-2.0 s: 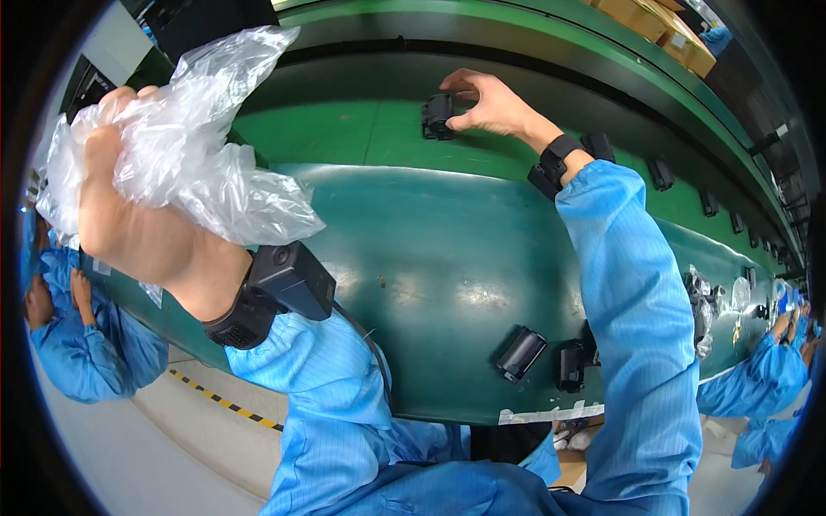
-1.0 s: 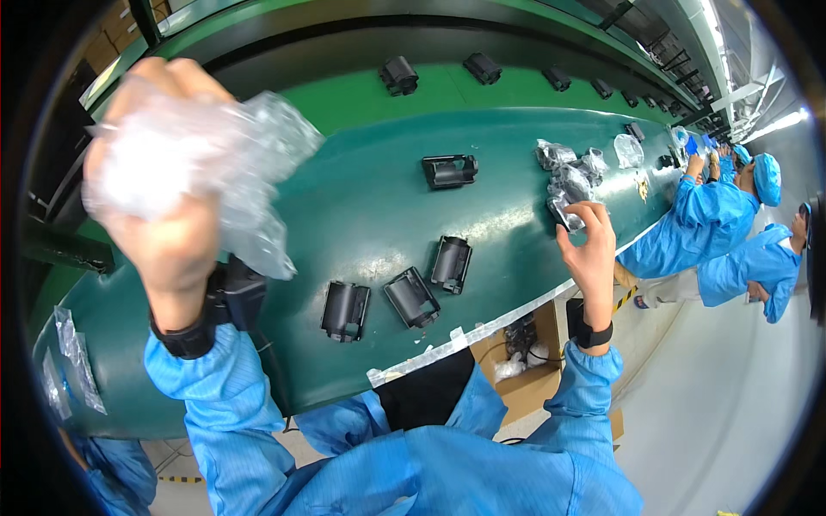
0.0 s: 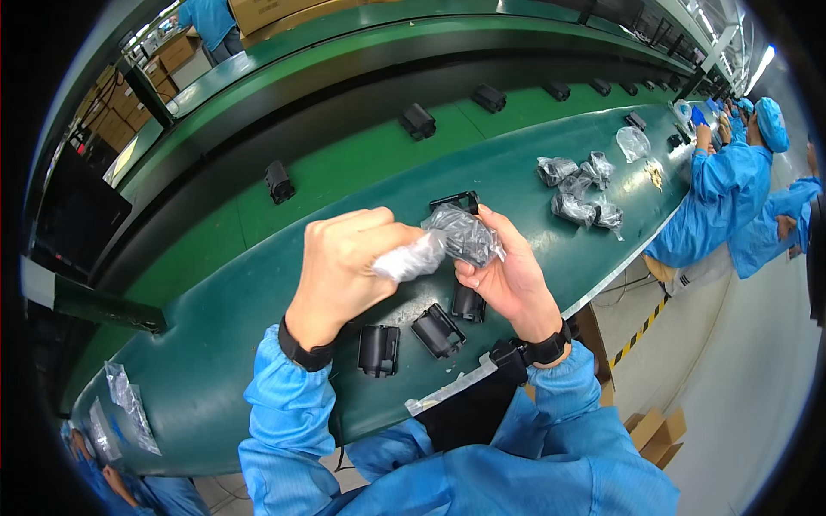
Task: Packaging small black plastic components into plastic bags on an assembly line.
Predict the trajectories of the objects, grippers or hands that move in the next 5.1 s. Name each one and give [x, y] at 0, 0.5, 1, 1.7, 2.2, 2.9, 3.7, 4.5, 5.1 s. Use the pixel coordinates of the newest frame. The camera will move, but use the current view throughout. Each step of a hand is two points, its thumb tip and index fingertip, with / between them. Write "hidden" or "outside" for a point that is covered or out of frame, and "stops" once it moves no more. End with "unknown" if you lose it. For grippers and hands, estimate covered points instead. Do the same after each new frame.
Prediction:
bunch of clear plastic bags: [408, 258] [376, 260] [299, 234] [367, 254] [333, 240] [322, 241] [345, 247] [392, 265] [360, 242]
black plastic component: [574, 209] [574, 209] [574, 209] [574, 209] [578, 200] [529, 213] [499, 233] [452, 261] hidden
clear plastic bag: [461, 232] [412, 247] [404, 242] [399, 246] hidden hidden hidden hidden hidden
left hand: [391, 258]/[413, 231] [414, 273]/[412, 218] [296, 247]/[301, 218] [365, 251]/[385, 215] [334, 220]/[332, 212] [331, 224]/[316, 229] [341, 253]/[321, 230] [408, 257]/[401, 246] [354, 231]/[360, 222]
right hand: [492, 209]/[465, 219] [441, 245]/[430, 246] [421, 270]/[420, 263] [396, 231]/[395, 220] [569, 222]/[575, 203] [519, 217]/[525, 193] [510, 203]/[492, 205] [415, 220]/[409, 226] [424, 230]/[413, 219]

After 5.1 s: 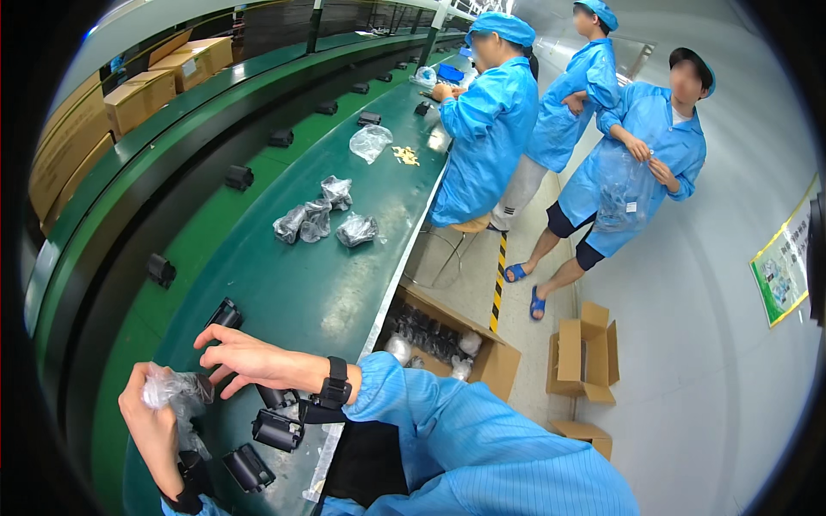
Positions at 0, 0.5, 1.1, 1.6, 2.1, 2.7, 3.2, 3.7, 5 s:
bunch of clear plastic bags: [170, 397] [181, 404] [167, 401] [129, 441] [103, 472] hidden hidden hidden hidden
black plastic component: hidden hidden hidden [177, 437] [177, 437] [177, 437] [177, 437] [177, 437] [109, 387]
black plastic component: hidden hidden hidden [198, 387] [159, 356] [168, 344] [133, 321] [151, 297] [162, 261]
left hand: [162, 391]/[160, 382] [168, 372]/[166, 386] [180, 398]/[163, 398] unknown
right hand: [204, 358]/[198, 351] [206, 386]/[194, 359] [186, 385]/[186, 379] [232, 424]/[220, 415] [189, 370]/[180, 357] [164, 302]/[166, 292] [123, 303]/[124, 293] [140, 298]/[144, 276] [103, 372]/[99, 370]

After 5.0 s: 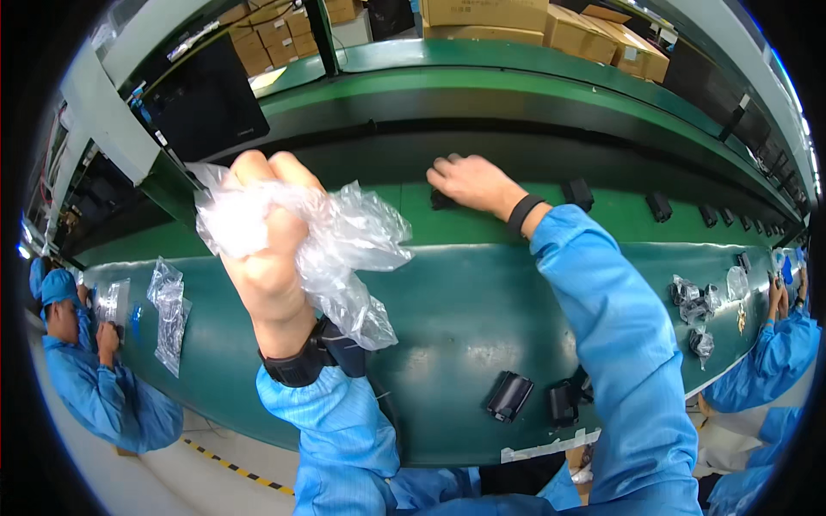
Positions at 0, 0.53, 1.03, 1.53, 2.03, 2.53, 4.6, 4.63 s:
bunch of clear plastic bags: [310, 239] [321, 231] [441, 265] [320, 256] [244, 270] [224, 299] [196, 293] [204, 292]
black plastic component: [443, 196] [489, 195] [489, 195] [489, 195] hidden hidden hidden hidden
black plastic component: [582, 383] [582, 383] [582, 383] [618, 350] [511, 209] [403, 188] [321, 187] [321, 187]
left hand: [299, 206]/[278, 208] [279, 185]/[272, 178] [444, 236]/[419, 228] [282, 208]/[266, 208] [196, 246]/[195, 235] [175, 296]/[173, 270] [134, 290]/[138, 251] [131, 282]/[141, 245]
right hand: [446, 181]/[443, 174] [549, 237]/[534, 217] [595, 398]/[617, 345] [623, 373]/[616, 314] [515, 236]/[501, 183] [406, 204]/[403, 168] [554, 257]/[536, 222] [576, 260]/[562, 225]

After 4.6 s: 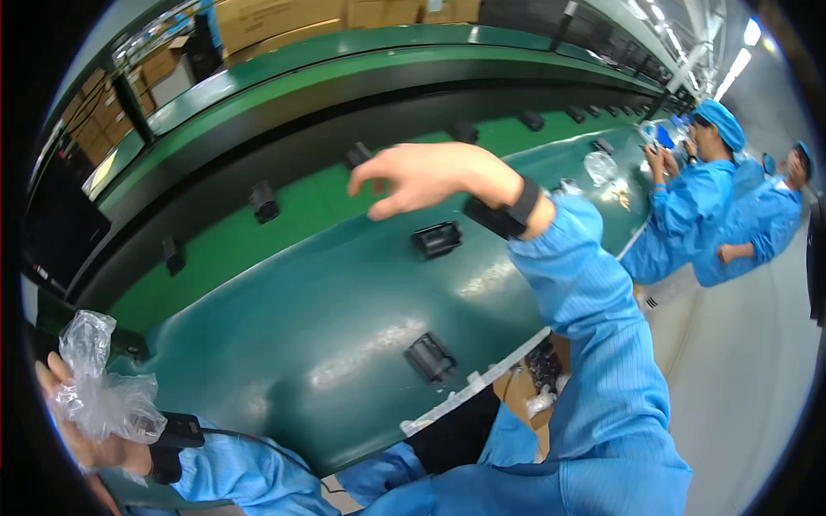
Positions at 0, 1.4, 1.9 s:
bunch of clear plastic bags: [106, 387] [446, 226] [436, 214]
bagged black component: hidden [499, 195] [485, 207]
right hand: [380, 218]/[360, 192] [544, 184]/[506, 167] [505, 192]/[476, 187]

